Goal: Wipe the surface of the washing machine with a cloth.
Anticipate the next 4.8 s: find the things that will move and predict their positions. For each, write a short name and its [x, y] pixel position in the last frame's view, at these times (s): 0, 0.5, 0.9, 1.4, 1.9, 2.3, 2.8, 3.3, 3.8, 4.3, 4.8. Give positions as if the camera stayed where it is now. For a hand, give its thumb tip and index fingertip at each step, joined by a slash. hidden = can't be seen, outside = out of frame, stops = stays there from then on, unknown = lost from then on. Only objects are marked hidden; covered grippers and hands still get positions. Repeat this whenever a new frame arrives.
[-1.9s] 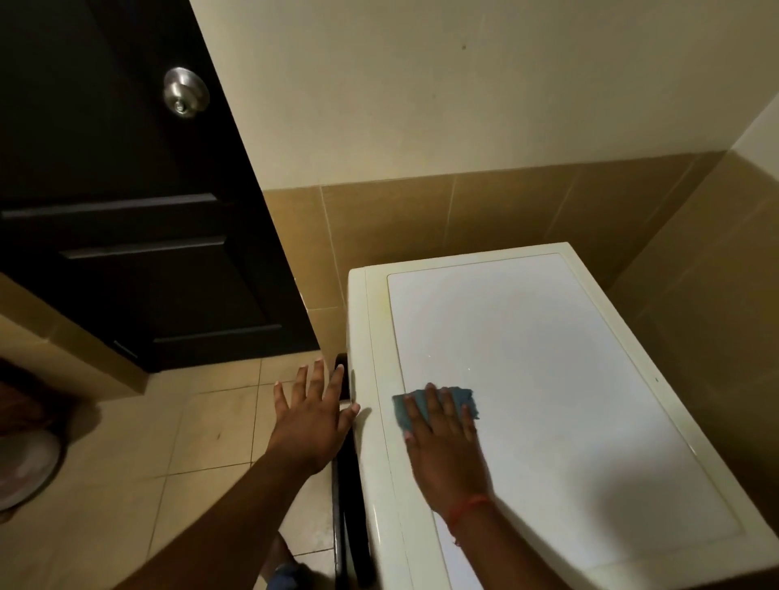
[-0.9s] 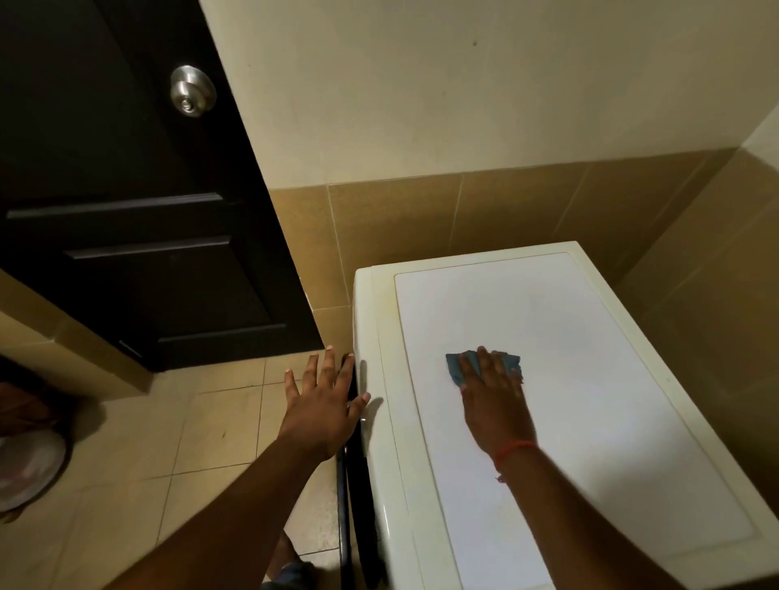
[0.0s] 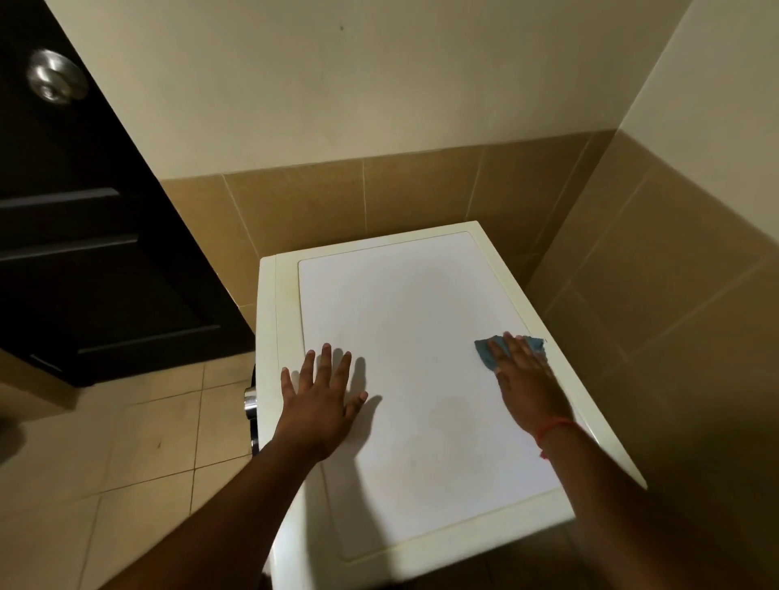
small blue cloth: [510, 352] [488, 333] [439, 341] [339, 356] [304, 330] [340, 329] [429, 325] [519, 321] [509, 315] [416, 324] [286, 344]
left hand: [361, 390]/[344, 348] [354, 389]/[334, 348] [328, 384]/[309, 344] [269, 391]/[251, 354] [207, 383]/[194, 350] [218, 374]/[207, 341] [303, 375]/[288, 336] [351, 380]/[333, 342] [337, 383]/[316, 344] [292, 383]/[270, 344] [236, 379]/[220, 346]
right hand: [505, 372]/[495, 343] [485, 352]/[474, 320] [426, 358]/[420, 329] [307, 376]/[320, 346] [288, 350]/[290, 324] [343, 364]/[326, 328] [426, 345]/[411, 314] [506, 333]/[505, 305] [498, 327]/[494, 302] [414, 339]/[401, 312] [292, 363]/[269, 342]

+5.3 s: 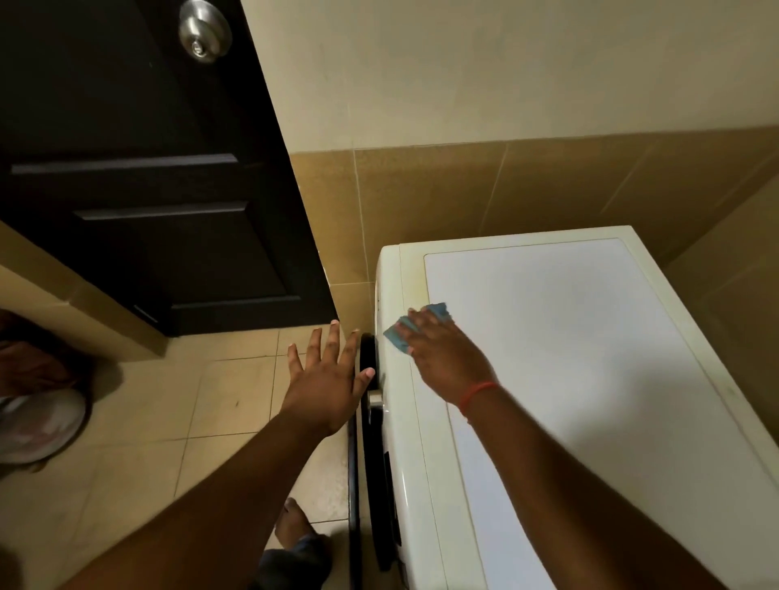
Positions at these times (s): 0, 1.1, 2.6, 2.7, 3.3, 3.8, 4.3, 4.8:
small blue cloth: [417, 326] [682, 326] [438, 360] [402, 343] [430, 303] [415, 265] [429, 245] [465, 301]
left hand: [369, 366]/[353, 327] [484, 385]/[463, 337] [301, 314]/[316, 271] [298, 314]/[313, 273] [325, 272]/[337, 239] [365, 240]/[375, 214] [401, 223]/[416, 200] [431, 246]/[458, 228]
right hand: [425, 349]/[402, 321] [668, 345]/[661, 312] [425, 366]/[435, 331] [398, 359]/[398, 326] [416, 320]/[419, 289] [396, 279]/[404, 254] [397, 251]/[418, 235] [438, 300]/[466, 289]

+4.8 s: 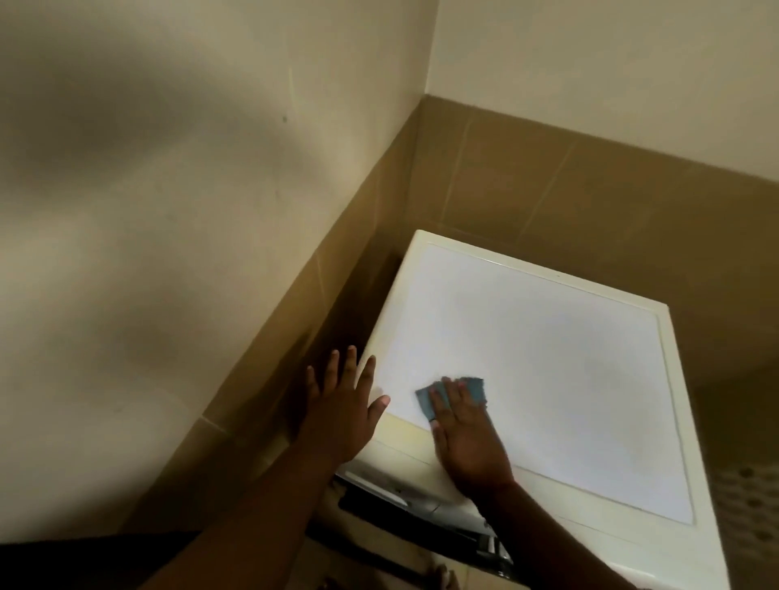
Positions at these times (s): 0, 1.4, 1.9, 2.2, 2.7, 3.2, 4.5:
small blue cloth: [450, 397] [539, 383] [501, 366] [441, 356] [459, 327] [501, 313] [437, 259]
left hand: [385, 395]/[370, 354] [480, 417]/[448, 372] [418, 394]/[397, 352] [381, 374]/[366, 338] [383, 355]/[373, 323] [420, 330]/[407, 302] [417, 299]/[397, 271]
right hand: [437, 421]/[435, 387] [522, 402]/[521, 370] [479, 376]/[487, 350] [425, 370]/[424, 342] [448, 340]/[449, 313] [497, 326]/[493, 301] [431, 271]/[417, 254]

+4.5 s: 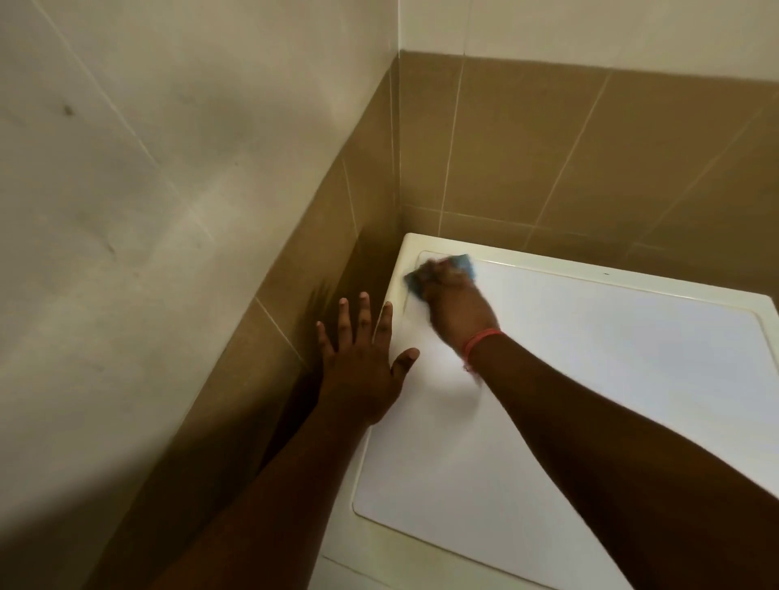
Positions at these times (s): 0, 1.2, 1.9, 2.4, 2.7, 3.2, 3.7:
small blue cloth: [438, 275] [662, 287] [753, 308] outside outside outside outside
left hand: [413, 346]/[383, 302] [419, 352]/[392, 300] [575, 405]/[532, 339] [755, 490]/[667, 405] outside/[718, 523] outside outside/[393, 573]
right hand: [432, 292]/[410, 271] [643, 294]/[642, 281] [745, 320]/[732, 293] outside outside outside outside

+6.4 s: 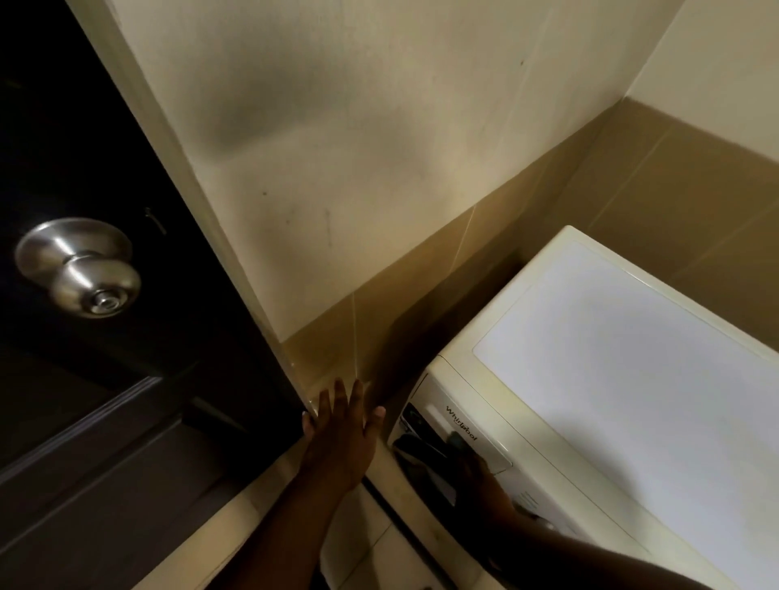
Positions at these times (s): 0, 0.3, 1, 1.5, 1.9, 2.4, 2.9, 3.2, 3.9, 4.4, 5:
small blue cloth: hidden [433, 419] [478, 469] [444, 385] [435, 377] [550, 487] [522, 463] [509, 489] [583, 557] [533, 544] [590, 552]
left hand: [377, 409]/[355, 376] [383, 402]/[365, 369] [432, 399]/[428, 363] [421, 386]/[409, 351] [396, 385]/[378, 352] [475, 413]/[449, 366] [507, 413]/[488, 364] [500, 412]/[496, 363] [519, 431]/[527, 387] [506, 410]/[517, 369] [531, 432]/[543, 388]

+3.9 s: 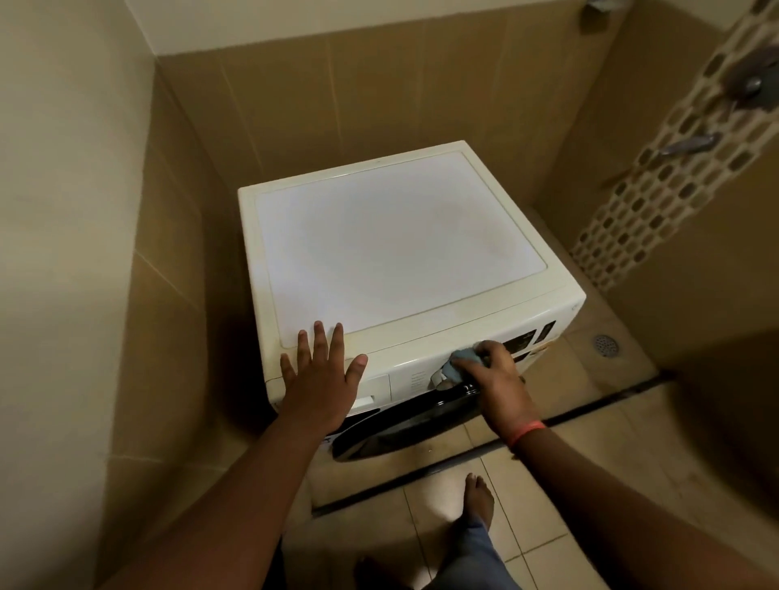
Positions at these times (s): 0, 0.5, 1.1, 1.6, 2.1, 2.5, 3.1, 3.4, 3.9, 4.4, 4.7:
small blue cloth: [464, 362] [447, 389] [464, 355] [501, 354] [496, 350] [495, 347] [481, 353] [497, 359] [554, 325] [563, 331] [567, 325]
left hand: [360, 356]/[336, 323] [339, 357]/[317, 322] [364, 348]/[343, 312] [415, 323]/[386, 290] [470, 295]/[431, 270] [455, 313]/[420, 282] [416, 348]/[390, 308] [418, 346]/[391, 307] [472, 298]/[438, 271] [498, 281]/[462, 258] [496, 281]/[461, 258]
right hand: [467, 375]/[459, 356] [444, 391]/[447, 382] [471, 355]/[477, 355] [509, 352]/[517, 351] [493, 353]/[502, 344] [491, 343]/[496, 344] [490, 351]/[504, 345] [507, 347]/[502, 347] [550, 331]/[554, 325] [564, 335]/[567, 325] [565, 323]/[564, 317]

